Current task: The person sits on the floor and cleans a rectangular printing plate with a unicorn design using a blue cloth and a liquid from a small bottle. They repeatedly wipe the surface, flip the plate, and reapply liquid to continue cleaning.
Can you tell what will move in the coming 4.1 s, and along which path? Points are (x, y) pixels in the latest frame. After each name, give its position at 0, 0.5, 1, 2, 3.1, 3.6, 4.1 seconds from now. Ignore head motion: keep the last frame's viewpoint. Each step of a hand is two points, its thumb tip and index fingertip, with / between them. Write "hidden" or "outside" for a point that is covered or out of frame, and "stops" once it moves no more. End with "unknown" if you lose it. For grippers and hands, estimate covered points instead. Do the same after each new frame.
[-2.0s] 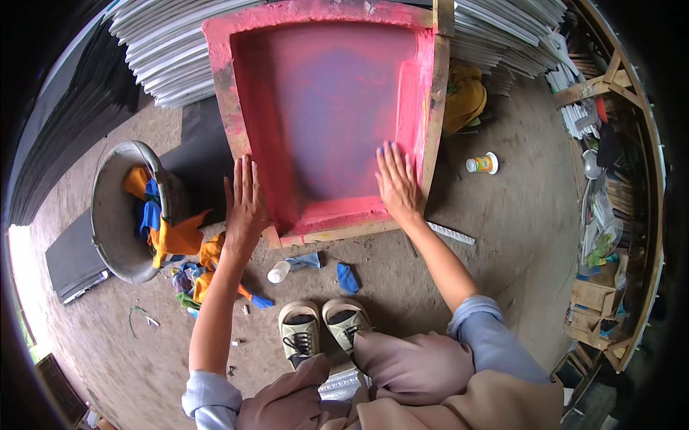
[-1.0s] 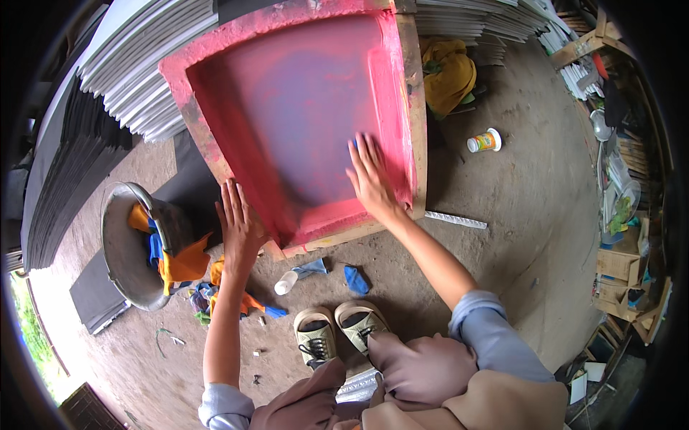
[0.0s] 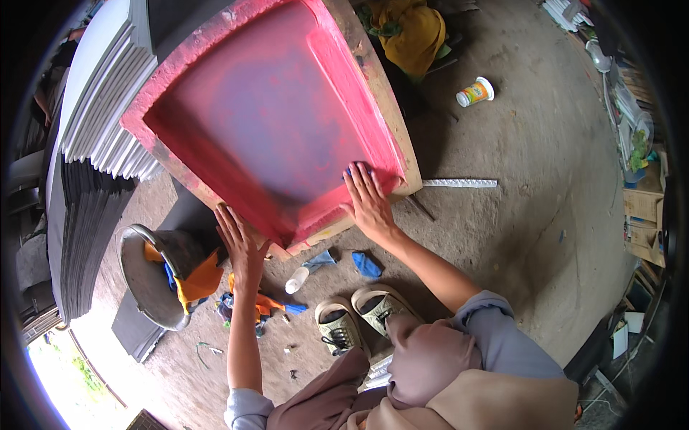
blue cloth: (351, 170) (332, 164) (273, 120) (312, 65) (326, 174) (296, 234) (316, 313)
right hand: (337, 205)/(346, 170) (327, 202)/(329, 164) (287, 163)/(269, 135) (297, 112)/(307, 70) (350, 183)/(324, 174) (311, 234)/(291, 200) (336, 317)/(298, 290)

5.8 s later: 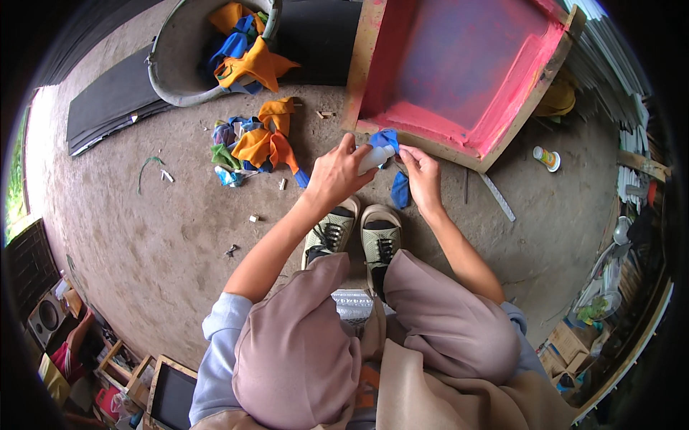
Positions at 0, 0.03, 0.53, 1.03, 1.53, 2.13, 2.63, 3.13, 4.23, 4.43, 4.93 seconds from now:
blue cloth: (384, 140) (385, 140) (398, 145) (477, 110) (458, 103) (469, 109) (490, 91) (460, 104) (445, 103) (431, 106) (447, 91)
small white plastic bottle: (374, 159) (376, 159) (360, 160) (333, 162) stops
left hand: (371, 173)/(368, 151) (371, 174)/(367, 153) (362, 174)/(361, 150) (341, 174)/(340, 149) (335, 161)/(330, 135) (355, 118)/(351, 93) (355, 118)/(353, 90) (356, 111)/(352, 89) (361, 114)/(356, 90) stops
right hand: (399, 152)/(396, 147) (398, 154)/(395, 148) (420, 155)/(416, 149) (479, 106)/(484, 104) (476, 100)/(473, 95) (482, 110)/(476, 103) (489, 92)/(485, 89) (472, 100)/(469, 96) (448, 99)/(447, 99) (440, 99)/(434, 97) (446, 94)/(442, 93)

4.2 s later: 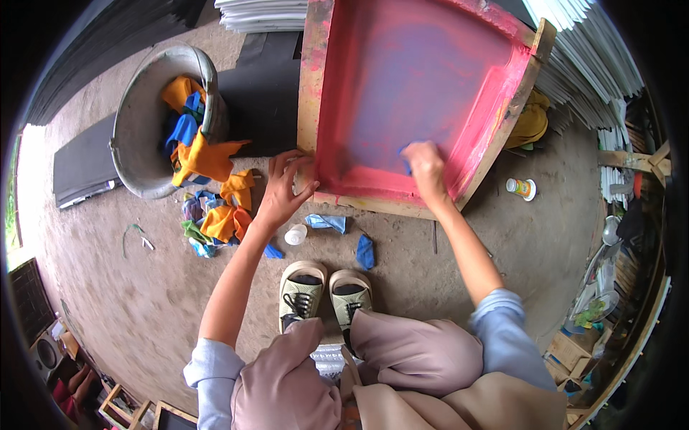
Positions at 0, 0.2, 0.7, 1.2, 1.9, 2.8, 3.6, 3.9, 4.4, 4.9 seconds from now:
blue cloth: (406, 157) (392, 162) (409, 143) (418, 156) (448, 127) (419, 144) (449, 121) (376, 56) (444, 30) (391, 179)
left hand: (318, 185)/(310, 160) (316, 185)/(310, 159) (319, 187)/(314, 159) (317, 189)/(313, 162) (317, 191)/(310, 165) (317, 184)/(305, 160) (307, 177)/(308, 140) (300, 178)/(307, 142) (303, 178)/(313, 146) (307, 181)/(311, 145)
right hand: (409, 152)/(408, 152) (401, 153)/(394, 152) (406, 147)/(402, 147) (412, 158)/(415, 155) (418, 146)/(441, 121) (398, 161)/(420, 136) (414, 138)/(446, 115) (354, 96)/(372, 67) (389, 54)/(416, 30) (383, 212)/(380, 191)

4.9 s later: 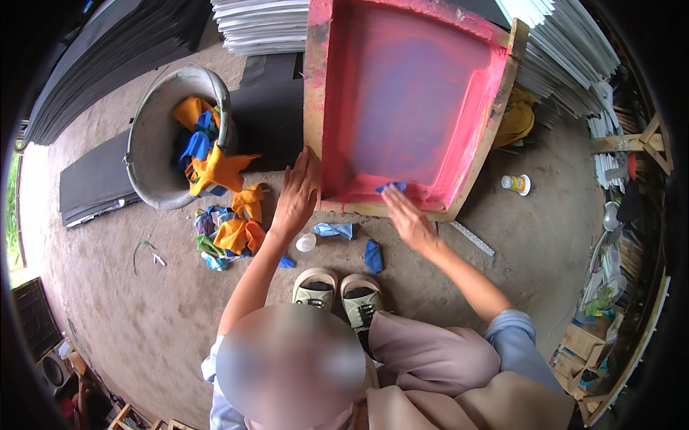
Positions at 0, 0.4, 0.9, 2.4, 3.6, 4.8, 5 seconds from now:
wooden screen-printing frame with unicorn design: (407, 105) (407, 105) (419, 112) (394, 89) (599, 174) (524, 161) (492, 121)
blue cloth: (391, 188) (396, 209) (396, 209) (391, 234) (377, 265) stops
left hand: (313, 192)/(315, 158) (317, 165)/(296, 128) (328, 157)/(304, 123) (266, 184)/(172, 146) (485, 317)/(495, 225) (366, 100)/(362, 118) (353, 102)/(354, 108)
right hand: (386, 217)/(381, 198) (471, 152)/(489, 145) (485, 150)/(506, 147) (396, 245)/(393, 234) (587, 197)/(587, 135) (638, 284)/(621, 210) (635, 224)/(613, 167)

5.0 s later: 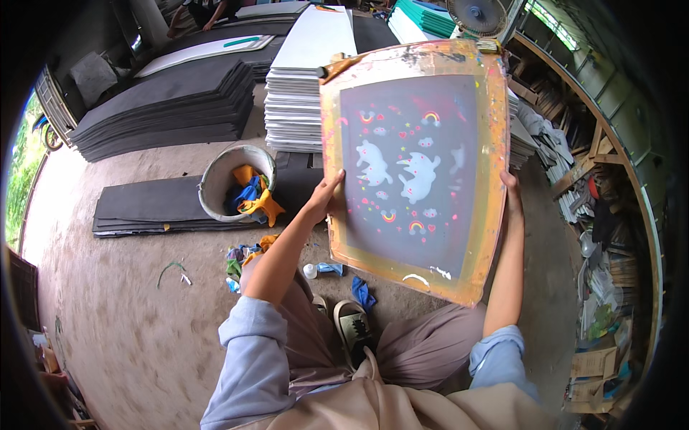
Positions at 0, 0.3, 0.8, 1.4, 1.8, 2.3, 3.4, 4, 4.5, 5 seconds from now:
wooden screen-printing frame with unicorn design: (409, 170) (383, 166) (370, 185) (358, 185) stops
blue cloth: (362, 290) (362, 290) (362, 290) (362, 290) (362, 290) (362, 290) (365, 293) (343, 254) (334, 251) (336, 254)
left hand: (343, 172)/(344, 180) (327, 177)/(314, 181) (319, 188)/(311, 196) (316, 192)/(304, 193) (329, 202)/(305, 191) (329, 218)/(308, 203) (306, 269)/(307, 261) (345, 269)/(338, 256) (325, 253)/(331, 259) (330, 251)/(331, 257)
right hand: (500, 174)/(485, 162) (446, 158)/(447, 158) (419, 173)/(421, 176) (409, 174)/(418, 182) (401, 206)/(419, 193) (387, 235)/(386, 221) (369, 294)/(372, 289) (353, 251)/(354, 250) (347, 255)/(348, 254) (353, 254)/(354, 255)

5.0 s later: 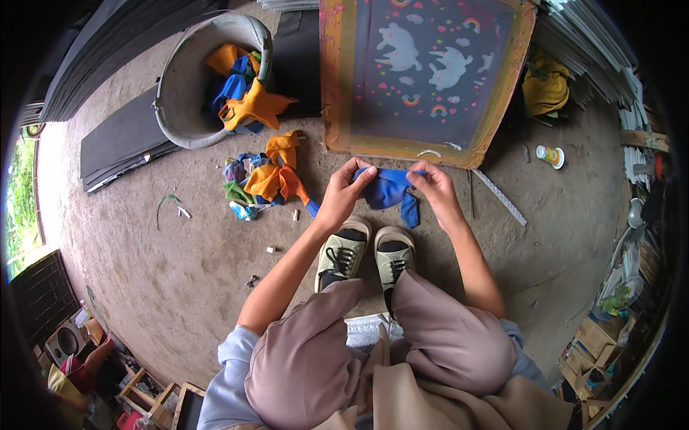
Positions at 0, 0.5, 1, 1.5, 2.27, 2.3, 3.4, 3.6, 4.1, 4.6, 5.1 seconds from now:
blue cloth: (384, 186) (380, 183) (393, 168) (476, 170) (479, 250) (479, 248) (394, 152) (471, 43) outside outside outside
small white plastic bottle: hidden hidden (339, 188) (410, 147) (498, 247) (496, 244) (337, 175) stops
left hand: (371, 169)/(372, 175) (372, 175)/(371, 174) (349, 198)/(344, 176) (411, 167)/(397, 116) (455, 224)/(464, 191) (456, 220)/(464, 187) (346, 180)/(341, 160) (335, 162)/(327, 141) (324, 135)/(318, 116) (341, 132)/(324, 85) (342, 132)/(331, 85)
right hand: (408, 175)/(409, 174) (391, 179)/(388, 170) (400, 162)/(400, 156) (450, 114)/(445, 96) (491, 177)/(471, 154) (490, 175)/(470, 153) (407, 138)/(400, 134) (479, 47)/(475, 41) (401, 21)/outside (397, 22)/outside (397, 20)/outside

